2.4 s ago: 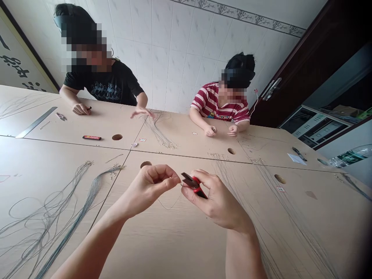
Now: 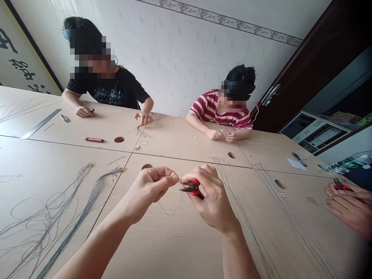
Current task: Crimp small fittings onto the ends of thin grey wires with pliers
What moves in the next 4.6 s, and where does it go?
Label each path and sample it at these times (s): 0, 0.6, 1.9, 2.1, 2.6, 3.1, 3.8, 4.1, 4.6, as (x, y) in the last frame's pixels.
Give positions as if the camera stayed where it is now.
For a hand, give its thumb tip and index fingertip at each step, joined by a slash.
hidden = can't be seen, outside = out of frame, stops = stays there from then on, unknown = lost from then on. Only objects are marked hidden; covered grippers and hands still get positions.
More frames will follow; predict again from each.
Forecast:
red and black pliers: (192, 188) (202, 183) (192, 188) (199, 184) (200, 183) (197, 185) (198, 183) (198, 183) (194, 180)
left hand: (178, 175)/(172, 186) (178, 179)/(179, 179) (175, 178)/(171, 183) (173, 177)/(172, 177) (174, 177)/(172, 187) (177, 179)/(174, 190) (174, 176)/(170, 186) (175, 176)/(170, 186) (173, 172)/(172, 180)
right hand: (190, 185)/(185, 188) (186, 180)/(191, 191) (187, 184)/(185, 190) (186, 182)/(192, 191) (184, 183)/(190, 192) (181, 184)/(189, 192) (183, 182)/(184, 186) (183, 180)/(187, 189) (178, 177)/(181, 188)

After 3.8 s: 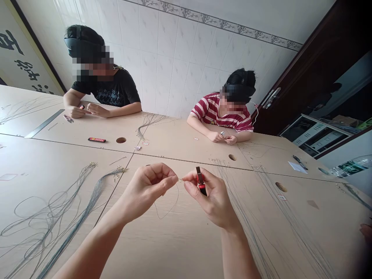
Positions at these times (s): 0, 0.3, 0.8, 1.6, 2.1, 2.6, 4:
red and black pliers: (201, 184) (200, 184) (197, 181) (203, 176) (200, 181) stops
right hand: (186, 183)/(187, 187) (186, 181)/(190, 189) (181, 177)/(184, 188) (190, 173)/(191, 181) (183, 179)/(185, 187) stops

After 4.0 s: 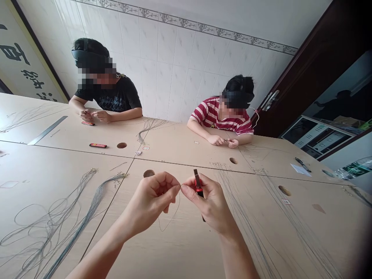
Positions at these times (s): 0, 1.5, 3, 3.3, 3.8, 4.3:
thin grey wire: (175, 212) (175, 211) (172, 218) stops
left hand: (178, 188)/(177, 195) (176, 182)/(179, 184) (175, 183)/(174, 196) (175, 184)/(173, 197) (174, 184)/(173, 196) (174, 180)/(173, 193)

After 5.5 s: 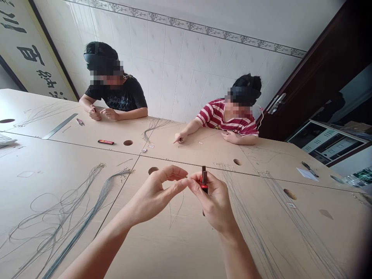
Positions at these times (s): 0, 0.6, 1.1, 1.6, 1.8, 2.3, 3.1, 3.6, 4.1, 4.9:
red and black pliers: (205, 184) (210, 183) (217, 181) (216, 181) (214, 182) (213, 181) (205, 185) (211, 195) (207, 193) (222, 182)
thin grey wire: (178, 211) (179, 196) (160, 228) (164, 257) (172, 242) (178, 236) (166, 218) (160, 216) (169, 198) (200, 177)
left hand: (189, 179)/(190, 179) (186, 209)/(180, 220) unknown
right hand: (188, 179)/(190, 188) (194, 176)/(196, 187) (201, 174)/(200, 181) (201, 174)/(200, 182) (199, 175)/(198, 183) (198, 174)/(198, 184) (197, 174)/(196, 184) (205, 184)/(202, 195) (193, 185)/(191, 193) (211, 171)/(207, 179)

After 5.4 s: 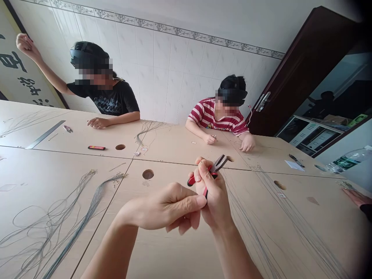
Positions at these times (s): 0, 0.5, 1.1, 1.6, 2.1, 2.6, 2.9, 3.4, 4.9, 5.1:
red and black pliers: (210, 174) (204, 173) (200, 179) (199, 178) (199, 179) (199, 178) (199, 177) (199, 176) (181, 170) (182, 170)
thin grey wire: (196, 190) (190, 179) (184, 167) (170, 196) (170, 197) (170, 197) (169, 196) (171, 197) (175, 161) (178, 161)
left hand: (208, 198)/(195, 236) (147, 180)/(180, 142) (180, 152)/(187, 166) (176, 166)/(179, 174) (180, 164)/(179, 174) (181, 167)/(179, 173) (180, 166)/(178, 174) (181, 166)/(178, 172) (172, 157)/(172, 162) (174, 160)/(175, 163)
right hand: (201, 164)/(200, 174) (194, 168)/(185, 178) (188, 168)/(186, 177) (187, 167)/(187, 176) (188, 168)/(189, 175) (188, 168)/(189, 174) (187, 168)/(188, 176) (186, 168)/(188, 174) (179, 186)/(180, 178) (179, 185)/(180, 177)

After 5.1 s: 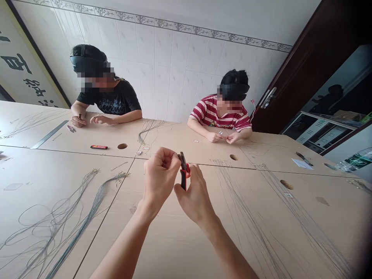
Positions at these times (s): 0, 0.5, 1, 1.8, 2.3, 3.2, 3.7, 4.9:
red and black pliers: (184, 170) (190, 168) (192, 168) (194, 168) (187, 172) (176, 176) (173, 176) (178, 175)
thin grey wire: (179, 160) hidden hidden (171, 185) (179, 164) (164, 163) (160, 163) (158, 161)
left hand: (175, 159)/(176, 163) (183, 162)/(183, 167) (184, 162)/(184, 167) (173, 153)/(176, 171) (150, 150)/(153, 165) (145, 150)/(131, 170) (140, 150)/(127, 170) (133, 161)/(144, 160)
right hand: (181, 186)/(182, 177) (183, 183)/(183, 178) (184, 180)/(184, 178) (188, 182)/(190, 182) (181, 187)/(184, 186) (173, 193)/(178, 192) stops

